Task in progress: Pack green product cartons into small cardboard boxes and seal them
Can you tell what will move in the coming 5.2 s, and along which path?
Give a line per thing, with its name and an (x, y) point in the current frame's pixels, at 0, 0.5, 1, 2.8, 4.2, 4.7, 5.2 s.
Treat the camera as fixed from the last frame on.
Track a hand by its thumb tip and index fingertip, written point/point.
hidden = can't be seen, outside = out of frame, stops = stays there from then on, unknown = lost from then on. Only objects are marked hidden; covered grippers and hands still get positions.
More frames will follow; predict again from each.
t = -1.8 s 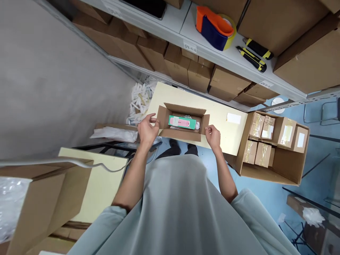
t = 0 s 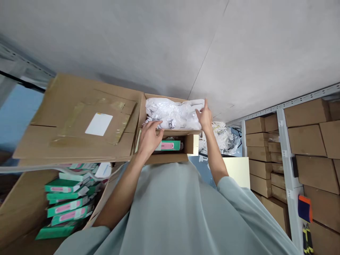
small brown cardboard box: (169, 147) (169, 147) (169, 147) (169, 147) (178, 154) (244, 190) (259, 200)
white packing sheet: (190, 109) (189, 114) (180, 113) (170, 146) (177, 151) (234, 182) (245, 192)
left hand: (162, 128)/(163, 122) (165, 128)/(167, 123) (178, 129)/(175, 113) (164, 147)/(167, 144) (154, 150)/(154, 148) (228, 172)/(227, 170) (246, 185)/(245, 183)
right hand: (197, 110)/(202, 101) (197, 108)/(196, 110) (182, 120)/(184, 122) (176, 146)/(176, 147) (200, 157)/(199, 158) (244, 201)/(241, 201) (249, 209)/(248, 207)

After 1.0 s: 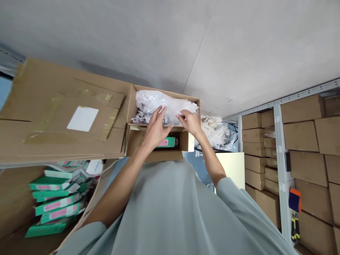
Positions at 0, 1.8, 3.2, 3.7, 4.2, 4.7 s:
small brown cardboard box: (161, 145) (161, 145) (172, 151) (238, 185) (252, 194) (250, 190)
white packing sheet: (173, 108) (164, 143) (171, 147) (229, 177) (240, 187) (239, 188)
left hand: (171, 125)/(168, 108) (157, 144)/(160, 141) (146, 147)/(146, 145) (224, 168)/(222, 166) (241, 180)/(240, 178) (233, 187)/(233, 185)
right hand: (176, 115)/(177, 117) (170, 143)/(171, 144) (196, 154)/(194, 155) (238, 196)/(235, 195) (243, 202)/(242, 200) (236, 199)/(237, 198)

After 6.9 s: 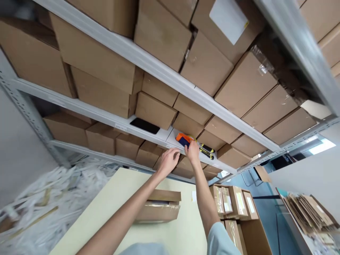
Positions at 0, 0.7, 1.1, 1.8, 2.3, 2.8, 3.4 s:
orange and blue tape dispenser: (184, 140) (174, 170) (170, 191) (166, 201) (174, 197) (175, 198) (176, 199)
left hand: (177, 154)/(179, 153) (166, 191)/(168, 188) (159, 209)/(161, 205) (154, 198)/(159, 189) (152, 208)/(171, 198) (150, 216)/(165, 209) (149, 215)/(172, 192)
right hand: (186, 147)/(189, 142) (173, 177)/(174, 172) (163, 205)/(166, 196) (161, 219)/(164, 211) (173, 212)/(172, 211) (176, 212)/(175, 212) (177, 213)/(174, 213)

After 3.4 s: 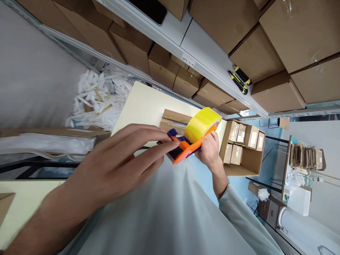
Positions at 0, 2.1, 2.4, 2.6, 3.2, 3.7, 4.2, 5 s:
small brown cardboard box: (176, 122) (176, 122) (176, 122) (176, 122) (176, 122) (176, 122) (176, 122) (193, 123)
orange and blue tape dispenser: (193, 136) (189, 144) (188, 136) (183, 135) (188, 125) (186, 125) (187, 124) (188, 127)
right hand: (193, 141)/(191, 140) (192, 148)/(190, 148) (188, 146)/(189, 144) (188, 141)/(191, 139) (190, 131)/(196, 131) (188, 130)/(191, 129) (187, 130)/(192, 130) (185, 130)/(192, 130)

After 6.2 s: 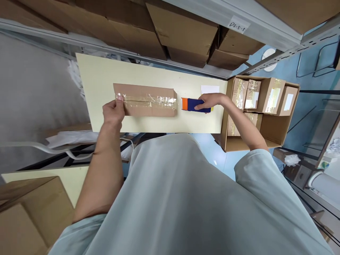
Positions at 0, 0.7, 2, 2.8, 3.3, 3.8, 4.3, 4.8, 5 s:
small brown cardboard box: (146, 101) hidden (143, 101) (149, 102) (134, 100) (136, 101) (131, 107) stops
orange and blue tape dispenser: (197, 105) (196, 110) outside outside outside outside outside outside outside
right hand: (193, 113)/(201, 111) (190, 115)/(194, 116) (153, 60)/(159, 37) (171, 102)/(180, 98) (165, 108)/(168, 106) (162, 120)/(167, 113) outside outside (105, 29)/(107, 12)

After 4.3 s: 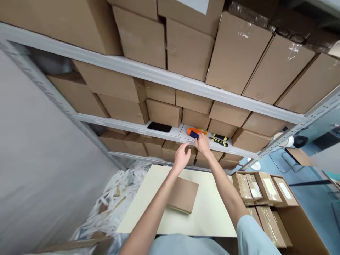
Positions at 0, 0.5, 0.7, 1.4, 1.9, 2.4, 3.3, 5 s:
orange and blue tape dispenser: (196, 133) (195, 135) (196, 151) (205, 189) (202, 196) (211, 197) (213, 203) (212, 208)
left hand: (188, 150)/(191, 143) (189, 165)/(190, 158) (192, 181)/(192, 174) (202, 203)/(202, 199) (198, 200)/(200, 188) (200, 211)/(210, 200) (201, 224)/(207, 209) (188, 207)/(188, 205)
right hand: (196, 139)/(198, 134) (198, 141)/(198, 136) (198, 157)/(197, 153) (206, 194)/(196, 196) (205, 209)/(204, 204) (214, 202)/(211, 204) (215, 214)/(213, 211) (211, 218)/(213, 211)

